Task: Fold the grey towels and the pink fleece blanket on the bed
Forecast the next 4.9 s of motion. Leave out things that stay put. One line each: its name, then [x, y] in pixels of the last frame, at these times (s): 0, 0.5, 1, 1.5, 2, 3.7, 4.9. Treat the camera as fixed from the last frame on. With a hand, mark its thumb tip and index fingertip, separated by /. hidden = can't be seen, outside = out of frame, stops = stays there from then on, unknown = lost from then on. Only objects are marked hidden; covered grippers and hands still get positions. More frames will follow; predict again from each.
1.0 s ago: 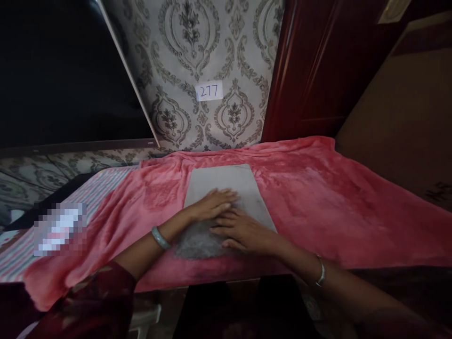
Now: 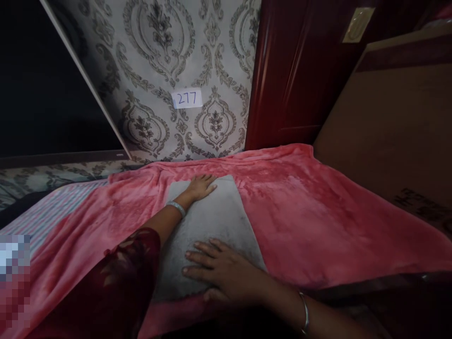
folded grey towel: [208, 229] [208, 229] [208, 229] [208, 229] [208, 229] [204, 232] [127, 327]
left hand: [216, 186]/[216, 176] [236, 202]/[241, 191] [229, 181]/[230, 175] [202, 224]/[216, 215] [192, 241]/[204, 222] [161, 288]/[163, 267] outside
right hand: [200, 307]/[183, 275] [218, 291]/[200, 262] [218, 288]/[200, 260] [201, 292]/[185, 275] [178, 330]/[158, 302] [246, 248]/[243, 245] [199, 220]/[203, 219]

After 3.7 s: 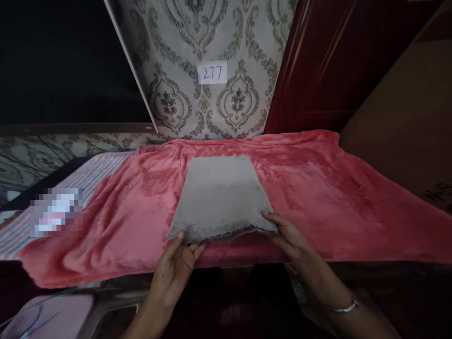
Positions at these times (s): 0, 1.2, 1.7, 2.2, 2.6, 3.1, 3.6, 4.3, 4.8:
folded grey towel: [222, 198] [160, 257] [159, 250] [221, 216] [222, 212] [222, 209] stops
left hand: [188, 231]/[188, 219] [107, 282]/[111, 268] unknown
right hand: [260, 212]/[257, 211] [218, 188]/[221, 188] [210, 186]/[212, 186] [262, 194]/[261, 193] [259, 189]/[259, 190] [254, 184]/[254, 170] [217, 187]/[218, 174] [229, 196]/[229, 180] [256, 210]/[257, 194]

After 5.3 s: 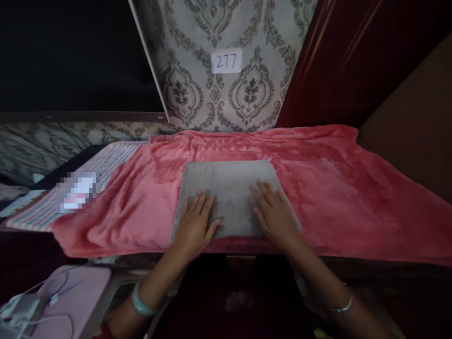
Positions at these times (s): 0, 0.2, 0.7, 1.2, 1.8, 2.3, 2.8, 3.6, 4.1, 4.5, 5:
folded grey towel: [233, 197] [233, 197] [233, 197] [233, 197] [233, 197] [229, 199] [239, 200] [234, 219] [235, 214] [228, 209] [232, 217]
left hand: [220, 219]/[214, 197] [212, 219]/[206, 197] [203, 222]/[199, 203] [196, 190]/[195, 175] [199, 190]/[197, 177] [183, 233]/[182, 240] [212, 218]/[215, 209] [208, 233]/[201, 220] [208, 240]/[214, 228] [201, 235]/[210, 223] [193, 191]/[195, 187]
right hand: [256, 207]/[250, 190] [228, 212]/[220, 196] [234, 215]/[229, 197] [212, 183]/[207, 171] [266, 175]/[268, 164] [278, 190]/[271, 184] unknown

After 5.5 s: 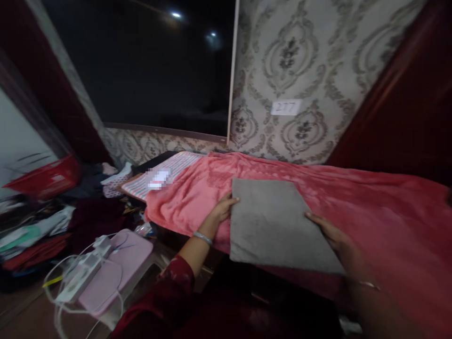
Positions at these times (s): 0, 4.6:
folded grey towel: [274, 224] [265, 213]
left hand: [242, 201]/[243, 193] [227, 187]/[229, 177]
right hand: [304, 216]/[301, 221] [295, 205]/[297, 199]

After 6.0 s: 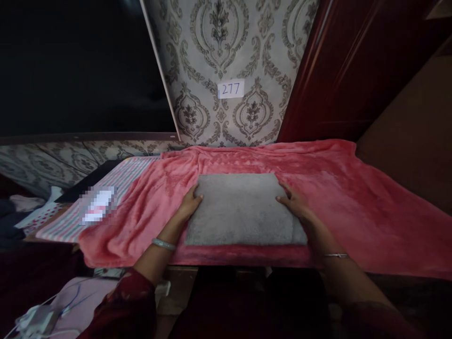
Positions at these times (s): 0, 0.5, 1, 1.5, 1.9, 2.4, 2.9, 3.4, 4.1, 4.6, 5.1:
folded grey towel: [242, 208] [240, 208] [249, 191] [249, 204] [248, 201] [246, 200] stops
right hand: [276, 195]/[277, 181] [276, 196]/[279, 184] [282, 159]/[277, 142] [270, 173]/[270, 170] [269, 165]/[268, 166] [248, 173]/[244, 165] [237, 209]/[232, 193] [254, 197]/[249, 187] [271, 174]/[270, 168] [229, 199]/[220, 189] [242, 172]/[240, 165]

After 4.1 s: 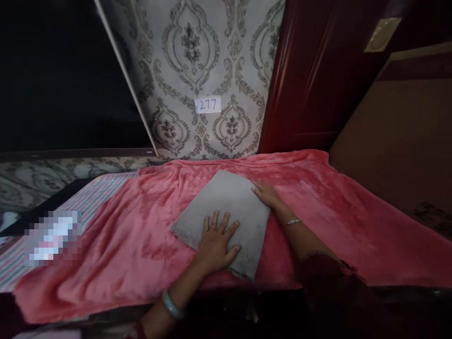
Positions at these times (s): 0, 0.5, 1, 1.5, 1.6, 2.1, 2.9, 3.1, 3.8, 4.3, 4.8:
left hand: [237, 248]/[239, 223] [210, 239]/[197, 218] [209, 241]/[196, 220] [207, 242]/[196, 220] [207, 242]/[196, 221] [207, 241]/[196, 220] [209, 242]/[192, 220] [209, 242]/[189, 221] [210, 243]/[191, 223] [205, 252]/[208, 243] [212, 253]/[215, 246]
right hand: [252, 188]/[251, 181] [209, 218]/[200, 207] [223, 188]/[222, 180] [215, 190]/[211, 183] [219, 183]/[216, 178] [211, 189]/[210, 182] [206, 199]/[201, 194] [201, 209]/[194, 201] [221, 181]/[221, 175] [201, 247]/[188, 235] [240, 213]/[234, 201]

